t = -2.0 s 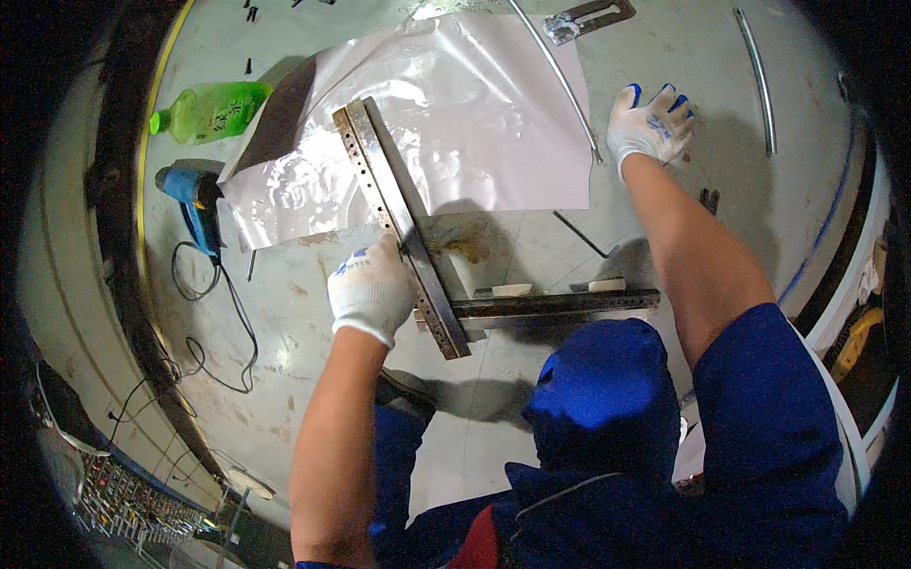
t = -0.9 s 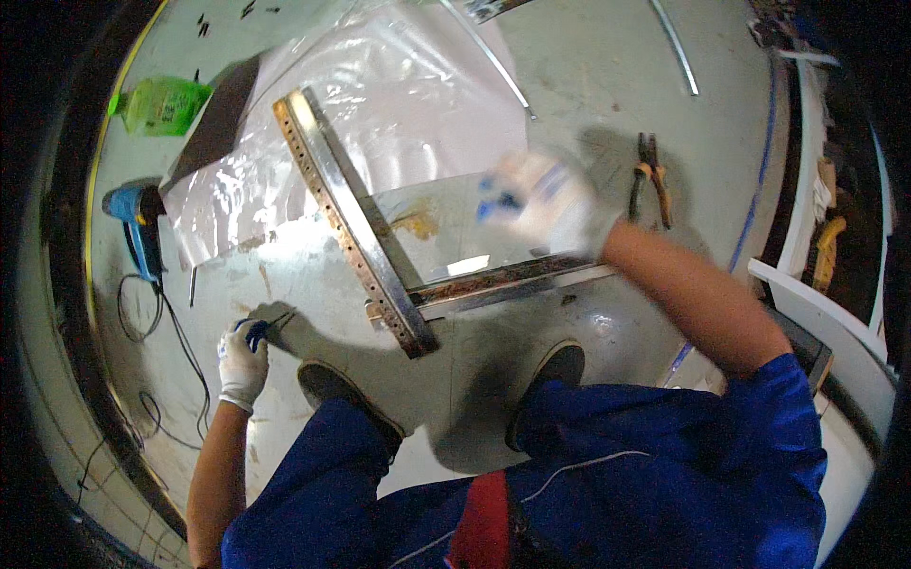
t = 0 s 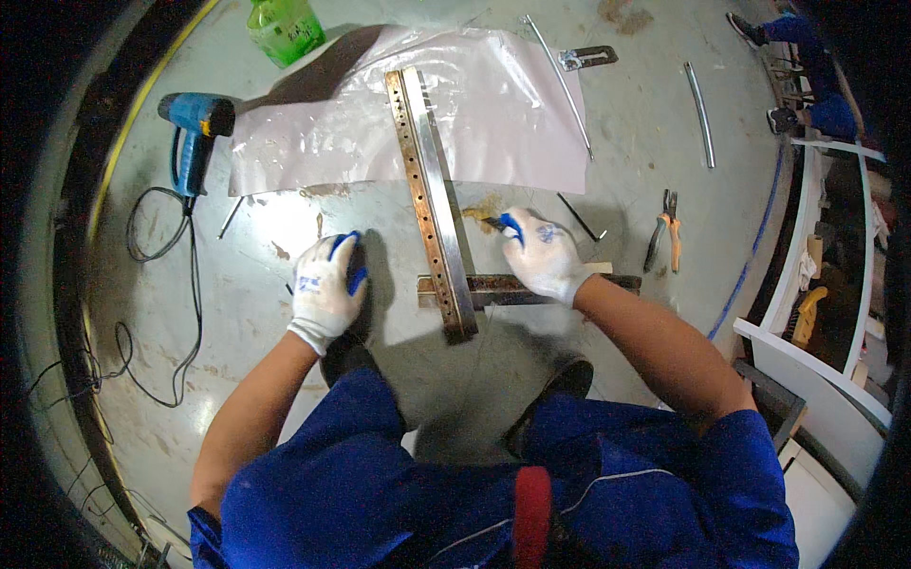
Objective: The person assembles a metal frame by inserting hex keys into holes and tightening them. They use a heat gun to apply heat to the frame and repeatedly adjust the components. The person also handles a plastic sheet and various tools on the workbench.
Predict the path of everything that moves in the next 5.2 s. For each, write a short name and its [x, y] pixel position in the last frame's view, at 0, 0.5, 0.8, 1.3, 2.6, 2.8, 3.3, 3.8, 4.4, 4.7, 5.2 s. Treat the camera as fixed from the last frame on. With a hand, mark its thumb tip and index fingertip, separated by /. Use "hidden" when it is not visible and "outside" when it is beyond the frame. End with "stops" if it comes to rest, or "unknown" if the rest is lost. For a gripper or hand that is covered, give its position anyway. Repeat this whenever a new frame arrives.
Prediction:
perforated rusty metal bar: [431, 203] [431, 203] [431, 203] [431, 203] [431, 203] [431, 203] [431, 203] [431, 203] [417, 197] [405, 211] [400, 208]
small flat metal blade: [492, 223] [439, 199] [433, 197] [439, 201] [437, 201] [436, 203] [435, 197] [454, 210] [473, 224] [467, 213] hidden
left hand: [359, 281]/[350, 238] [406, 291]/[404, 253] [408, 291]/[410, 258] [409, 291]/[410, 256] [408, 290]/[410, 259] [408, 290]/[411, 260] [408, 292]/[411, 258] [415, 289]/[404, 245] [451, 249]/[403, 209] [426, 235]/[439, 226] [429, 254]/[438, 242]
right hand: [508, 240]/[511, 228] [450, 211]/[461, 207] [441, 207]/[454, 207] [448, 206]/[449, 218] [441, 209]/[445, 220] [441, 212]/[437, 225] [438, 206]/[430, 215] [449, 212]/[455, 208] [484, 234]/[484, 239] [474, 226]/[475, 228] [437, 216]/[442, 207]

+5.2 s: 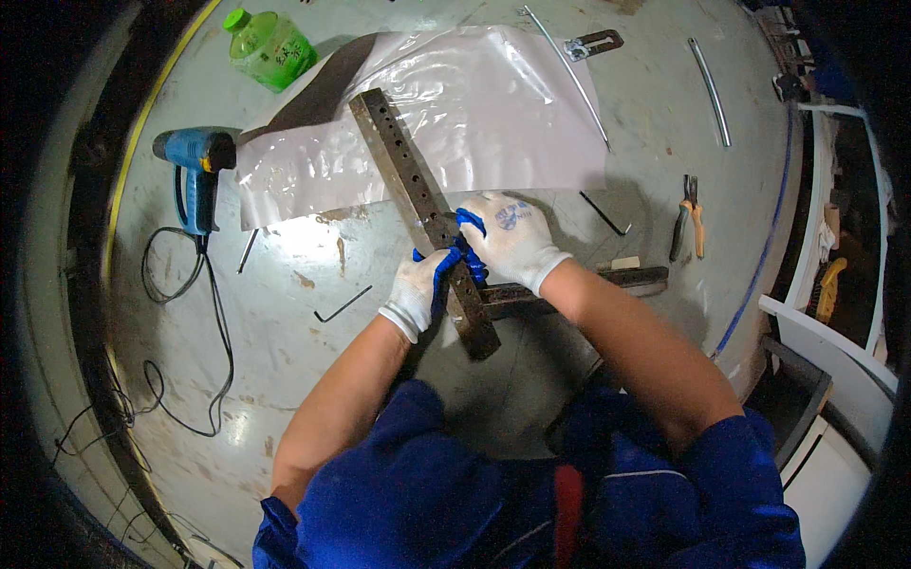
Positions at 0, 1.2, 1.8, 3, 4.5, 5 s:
blue heat gun: [195, 164] [195, 164] [195, 164] [195, 164] [180, 156] [267, 324]
black hex key: [343, 306] [343, 306] [343, 306] [354, 285] [583, 187] [574, 163]
small flat metal blade: hidden [446, 220] [438, 224] [513, 226] [533, 223] [533, 223]
left hand: [460, 265]/[468, 251] [465, 252]/[468, 248] [458, 254]/[461, 248] [342, 307]/[337, 288] [191, 198]/[179, 187] [309, 420]/[296, 395]
right hand: [464, 227]/[468, 216] [450, 225]/[456, 236] [450, 225]/[444, 236] [511, 229]/[526, 195] [583, 204]/[597, 193] [520, 161]/[529, 123]

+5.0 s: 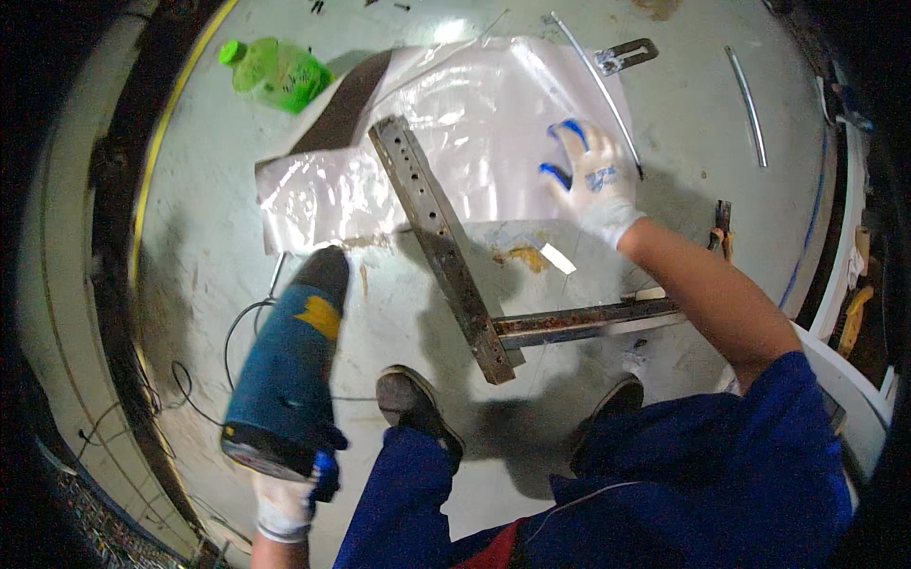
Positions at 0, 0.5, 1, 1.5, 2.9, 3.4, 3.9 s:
blue heat gun: [289, 367] [443, 384] [443, 386] [412, 317] [369, 375] [372, 372] [389, 334]
black hex key: [602, 186] [589, 157] stops
silver hex key: [473, 40] [473, 40] [473, 40] hidden [480, 141] [509, 137] [627, 233]
left hand: [330, 447]/[318, 418] [464, 468]/[432, 425] [440, 458]/[414, 418] [400, 450]/[374, 414] [385, 441]/[370, 414] [376, 441]/[364, 421] [388, 409]/[377, 385]
right hand: [545, 187]/[555, 145] [449, 355]/[424, 384] [455, 370]/[425, 379] [434, 407]/[408, 376] [532, 136]/[522, 114] [549, 164]/[549, 149] [643, 257]/[648, 248]

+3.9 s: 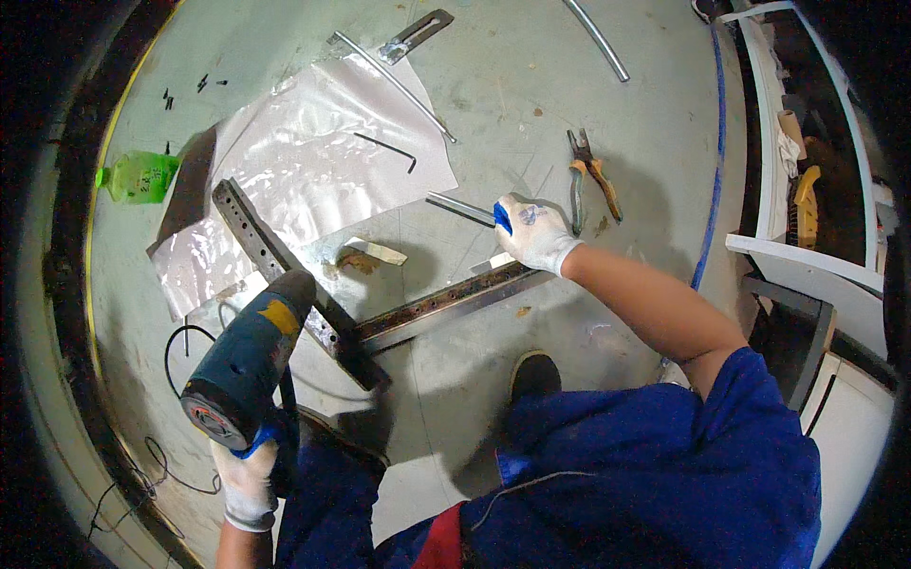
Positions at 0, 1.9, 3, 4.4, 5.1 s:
blue heat gun: [249, 361] [342, 385] [351, 389] [267, 404] [261, 401]
silver hex key: [461, 203] [414, 142] stops
left hand: [262, 426]/[253, 407] [330, 463]/[291, 414] [345, 470]/[307, 424] [298, 466]/[276, 442] [293, 459]/[272, 435]
right hand: [502, 223]/[509, 212] [318, 320]/[311, 356] [327, 326]/[322, 363] [487, 81]/[521, 66] [486, 82]/[522, 66]

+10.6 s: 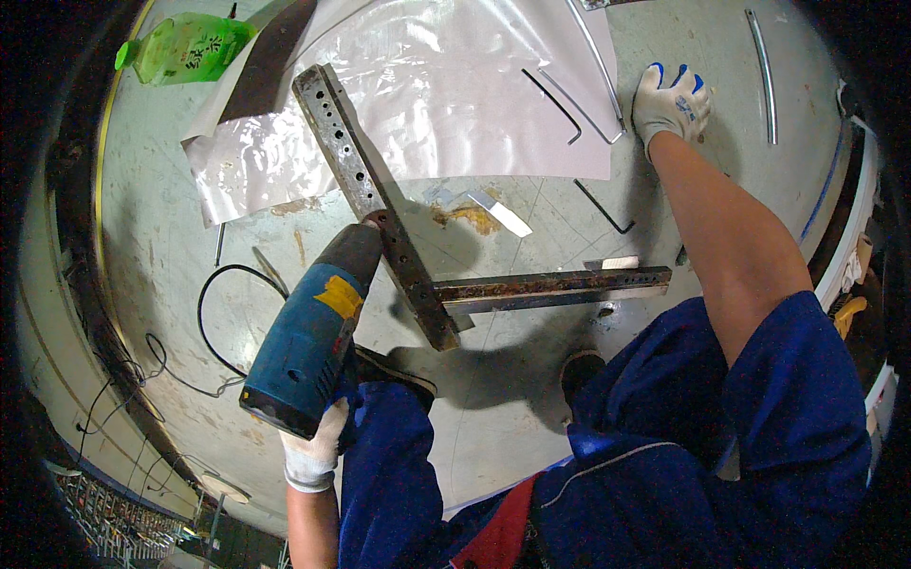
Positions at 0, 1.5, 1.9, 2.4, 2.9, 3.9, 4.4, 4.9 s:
blue heat gun: [312, 331] [312, 331] [309, 332] [308, 338] [314, 332] [310, 320] [296, 315] [306, 319]
left hand: [342, 403]/[321, 370] [339, 400]/[321, 369] [334, 395]/[324, 368] [337, 404]/[317, 372] [337, 404]/[325, 374] [335, 413]/[316, 369] [308, 400]/[329, 362] [324, 409]/[331, 372]

